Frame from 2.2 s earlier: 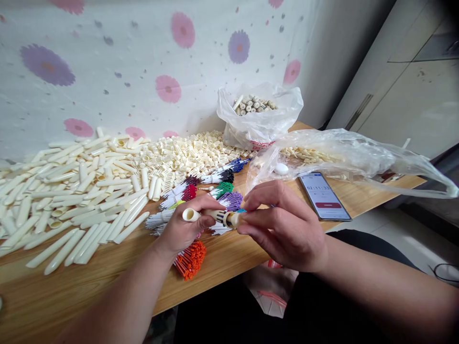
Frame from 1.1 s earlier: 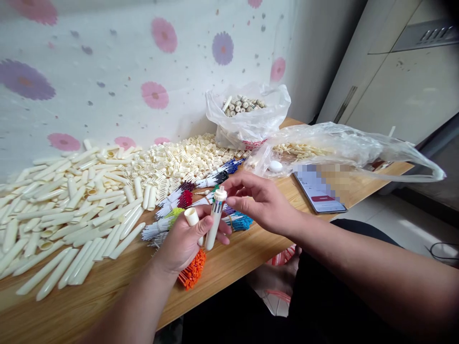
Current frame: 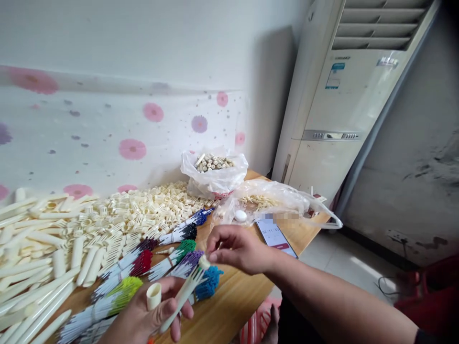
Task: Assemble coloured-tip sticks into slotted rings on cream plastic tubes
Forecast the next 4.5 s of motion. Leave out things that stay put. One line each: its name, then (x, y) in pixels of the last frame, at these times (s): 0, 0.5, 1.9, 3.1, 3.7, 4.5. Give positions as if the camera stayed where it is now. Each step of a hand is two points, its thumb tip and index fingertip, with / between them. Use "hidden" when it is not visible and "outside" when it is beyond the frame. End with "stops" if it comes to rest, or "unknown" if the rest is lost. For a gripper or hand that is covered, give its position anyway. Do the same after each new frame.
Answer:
cream plastic tube: (153, 297) (125, 275) (153, 269) (177, 304) hidden hidden
left hand: (182, 294)/(188, 299) (140, 261)/(150, 270) (163, 263)/(169, 257) (189, 309)/(193, 297) (194, 300)/(198, 289) (197, 302)/(195, 293)
right hand: (209, 256)/(214, 250) (230, 160)/(231, 159) unknown

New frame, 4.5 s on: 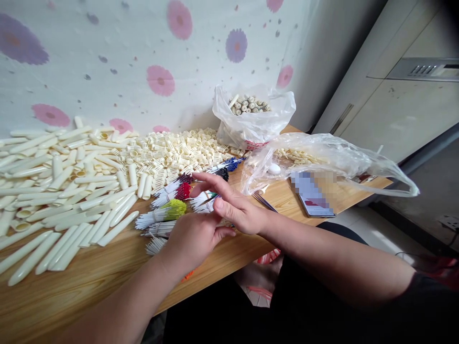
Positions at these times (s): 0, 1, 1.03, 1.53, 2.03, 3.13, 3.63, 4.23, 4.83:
cream plastic tube: hidden (234, 220) (235, 220) (212, 227) (215, 203) hidden hidden (213, 216) (227, 213)
cream slotted ring: hidden hidden hidden (226, 215) (227, 194) hidden hidden hidden hidden
left hand: (231, 226)/(227, 220) (230, 224)/(227, 232) (230, 224)/(226, 231) (217, 230)/(211, 238) (222, 205)/(218, 209) unknown
right hand: (218, 204)/(192, 175) (233, 207)/(240, 212) (234, 208)/(240, 212) unknown

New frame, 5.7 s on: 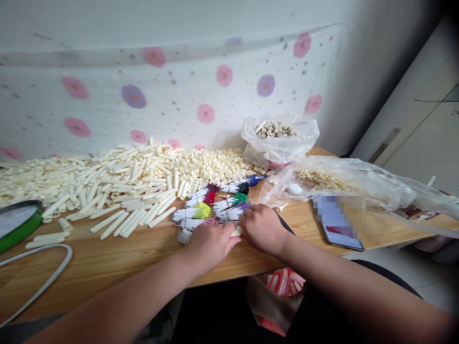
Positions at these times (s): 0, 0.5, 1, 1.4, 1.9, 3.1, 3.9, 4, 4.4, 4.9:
cream plastic tube: (236, 231) (184, 182) (189, 187) (191, 188) (196, 195) (191, 207) (196, 202) stops
cream slotted ring: hidden (190, 174) (194, 180) (197, 181) (202, 186) (196, 212) (205, 205) (206, 203) (208, 202) (208, 199)
dark-tipped white stick: hidden hidden hidden hidden hidden (218, 200) (208, 198) (209, 198) (219, 197) (210, 195)
left hand: (237, 238)/(229, 238) (190, 183)/(188, 185) (193, 188)/(193, 189) (195, 190)/(193, 191) (207, 202)/(204, 205) (204, 207)/(206, 203) (197, 206)/(205, 198) (199, 206)/(205, 199) (204, 204)/(204, 200) (203, 202)/(201, 196)
right hand: (243, 228)/(246, 228) (211, 182)/(211, 183) (204, 189)/(206, 189) (209, 183)/(207, 184) (214, 194)/(211, 200) (226, 205)/(219, 206) (215, 200)/(207, 200) (215, 199)/(209, 201) (214, 197)/(212, 201) (213, 196)/(211, 198)

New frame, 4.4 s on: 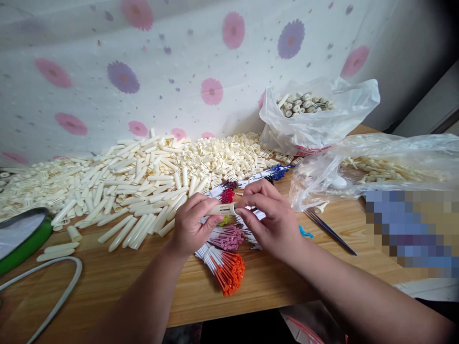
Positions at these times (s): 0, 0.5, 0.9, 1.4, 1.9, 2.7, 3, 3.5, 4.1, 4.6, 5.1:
cream plastic tube: (214, 210) (212, 207) (191, 193) (200, 196) (205, 196) (209, 206) (209, 207) (210, 217) (211, 220) (210, 216) (211, 211)
cream slotted ring: (227, 209) (227, 205) (199, 186) (205, 185) (212, 184) (218, 196) (218, 197) (218, 221) (220, 228) (221, 221) (225, 214)
dark-tipped white stick: (246, 208) (231, 203) hidden hidden hidden hidden hidden hidden hidden hidden hidden
dark red-tipped white stick: hidden hidden hidden hidden hidden (227, 203) (224, 205) (241, 233) (231, 234) (235, 224) (230, 215)
left hand: (223, 214)/(222, 206) (221, 210)/(218, 201) (203, 193)/(202, 192) (210, 198)/(209, 199) (211, 199)/(210, 201) (224, 211)/(220, 214) (223, 209)/(219, 212) (225, 223)/(226, 221) (223, 227)/(226, 224) (218, 227)/(225, 214) (219, 218)/(223, 209)
right hand: (239, 207)/(237, 214) (235, 204)/(234, 208) (246, 180)/(242, 181) (226, 194)/(225, 196) (240, 184)/(235, 183) (231, 206)/(230, 200) (230, 202)/(231, 205) (268, 250)/(262, 264) (240, 255)/(233, 261) (248, 228)/(240, 235) (239, 213)/(231, 216)

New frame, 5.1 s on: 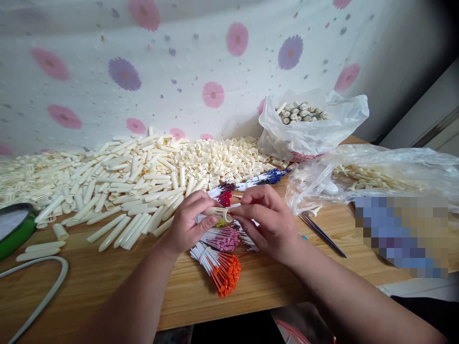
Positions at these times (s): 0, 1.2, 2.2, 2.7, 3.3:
cream plastic tube: (210, 211) (195, 197) (197, 201) (202, 208) (202, 214)
cream slotted ring: (224, 215) (199, 189) (200, 194) (205, 197) (208, 218)
yellow-tipped white stick: hidden hidden (225, 209) (225, 205) (293, 235)
left hand: (218, 218)/(222, 210) (203, 193)/(203, 202) (213, 202)/(209, 207) (221, 211)/(221, 217) (219, 209)/(223, 210)
right hand: (239, 214)/(232, 216) (232, 203)/(226, 206) (236, 202)/(237, 209) (234, 204)/(226, 204) (288, 232)/(283, 242)

